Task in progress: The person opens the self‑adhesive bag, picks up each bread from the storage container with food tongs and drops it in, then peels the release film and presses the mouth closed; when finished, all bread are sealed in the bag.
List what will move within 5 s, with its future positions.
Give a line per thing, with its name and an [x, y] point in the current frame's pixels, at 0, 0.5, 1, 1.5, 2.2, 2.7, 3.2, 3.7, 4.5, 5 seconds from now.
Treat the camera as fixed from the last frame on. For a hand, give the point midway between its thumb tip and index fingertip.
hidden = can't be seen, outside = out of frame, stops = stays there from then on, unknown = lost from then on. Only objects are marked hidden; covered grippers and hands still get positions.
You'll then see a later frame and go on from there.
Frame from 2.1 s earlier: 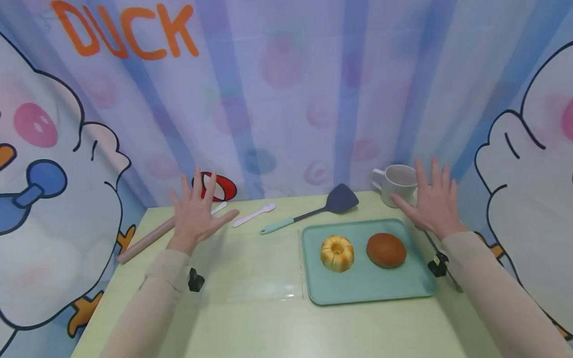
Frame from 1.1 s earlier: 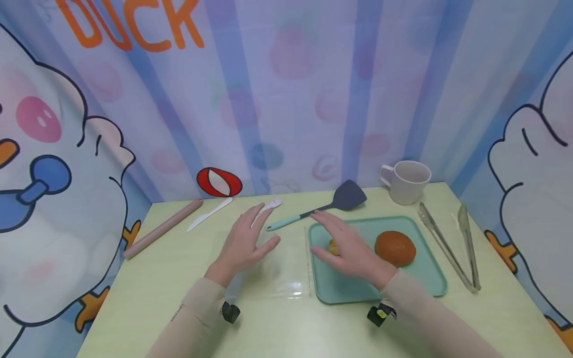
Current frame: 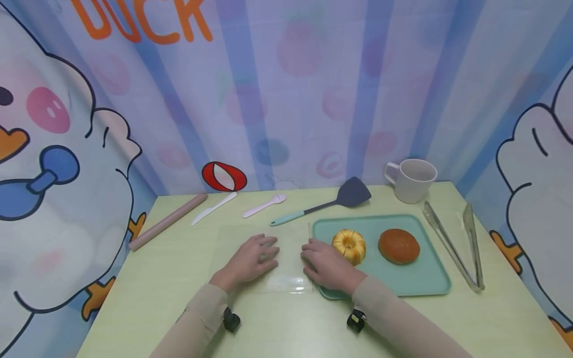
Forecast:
left hand: [279, 250] [277, 253] [280, 251] [278, 246] [269, 237] [270, 238] [265, 237] stops
right hand: [301, 256] [302, 258] [302, 259] [302, 258] [299, 257] [294, 257] [296, 256] [323, 233] [417, 228] [444, 234]

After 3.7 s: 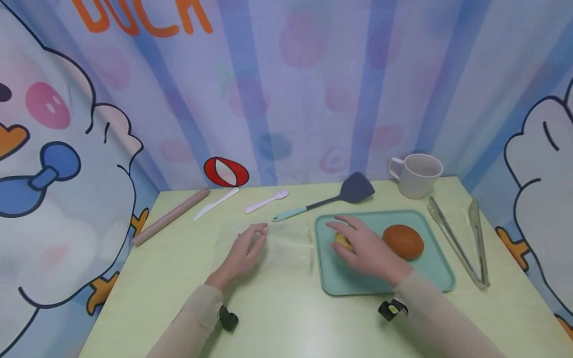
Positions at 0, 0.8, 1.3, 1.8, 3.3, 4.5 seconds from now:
metal tongs: [467, 245] [467, 245] [467, 245] [469, 243] [442, 258] [443, 259]
right hand: [325, 230] [421, 225] [449, 231] [458, 248] [435, 250] [433, 252]

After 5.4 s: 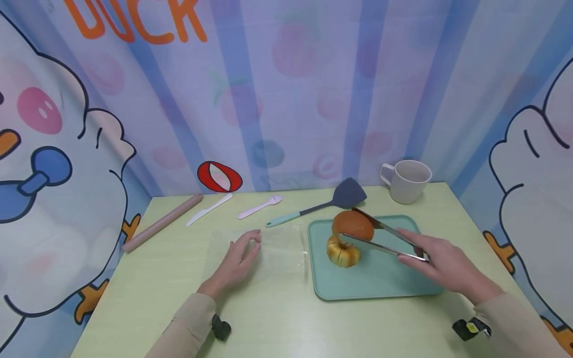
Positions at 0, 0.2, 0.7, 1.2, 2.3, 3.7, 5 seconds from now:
metal tongs: [388, 241] [373, 240] [350, 246] [338, 249] [327, 251] [325, 251] [326, 246]
round brown bun: [353, 229] [338, 231] [316, 240] [306, 248] [297, 255] [292, 255] [292, 251]
right hand: [387, 239] [374, 239] [353, 242] [343, 244] [330, 245] stops

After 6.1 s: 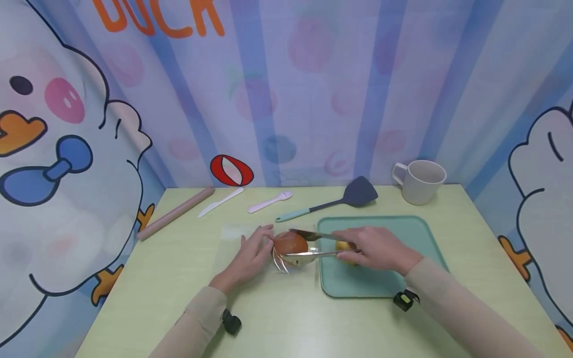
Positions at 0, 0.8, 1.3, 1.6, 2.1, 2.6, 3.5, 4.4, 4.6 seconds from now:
metal tongs: [326, 246] [313, 248] [308, 249] [302, 248] [301, 249] [304, 250] [345, 245] [384, 247] [388, 250]
round brown bun: [291, 249] [281, 250] [276, 250] [273, 251] [270, 252] [268, 256] stops
right hand: [329, 240] [318, 243] [311, 244] [307, 244] [304, 245] [305, 246] [346, 241] [387, 245] [391, 246]

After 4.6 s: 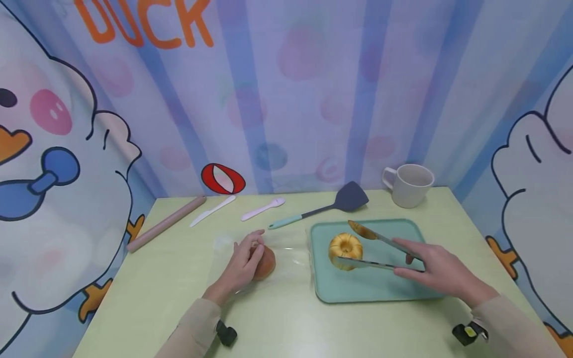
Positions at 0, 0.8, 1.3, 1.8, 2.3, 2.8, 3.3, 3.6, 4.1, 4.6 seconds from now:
metal tongs: [381, 253] [381, 262] [380, 259] [379, 256] [368, 255] [350, 254] [334, 256] [329, 254] stops
yellow fluted ring bread: [346, 252] [346, 252] [346, 253] [345, 248] [332, 248] [312, 253] [298, 257] stops
right hand: [383, 249] [382, 257] [382, 256] [381, 254] [372, 251] [354, 250] [337, 251] [331, 249] [327, 252] [328, 255]

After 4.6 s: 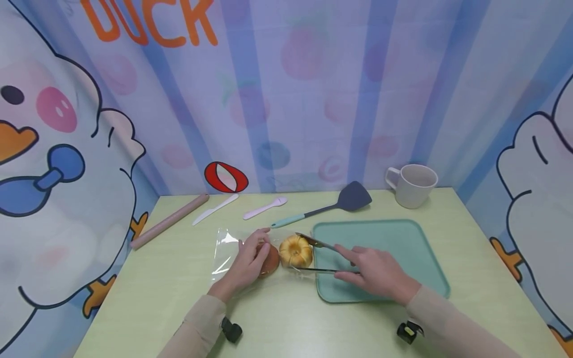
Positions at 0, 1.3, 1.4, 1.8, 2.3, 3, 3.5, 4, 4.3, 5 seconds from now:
metal tongs: [329, 258] [389, 229] [399, 224] [436, 225] [452, 234] [462, 249] [463, 249] [466, 253] stops
left hand: [271, 239] [271, 239] [271, 239] [271, 239] [271, 239] [271, 239] [271, 239] [272, 236] [275, 232] [297, 225]
right hand: [330, 254] [391, 234] [400, 231] [431, 226] [444, 235] [452, 242] [453, 246] [448, 239] [418, 235] [340, 254]

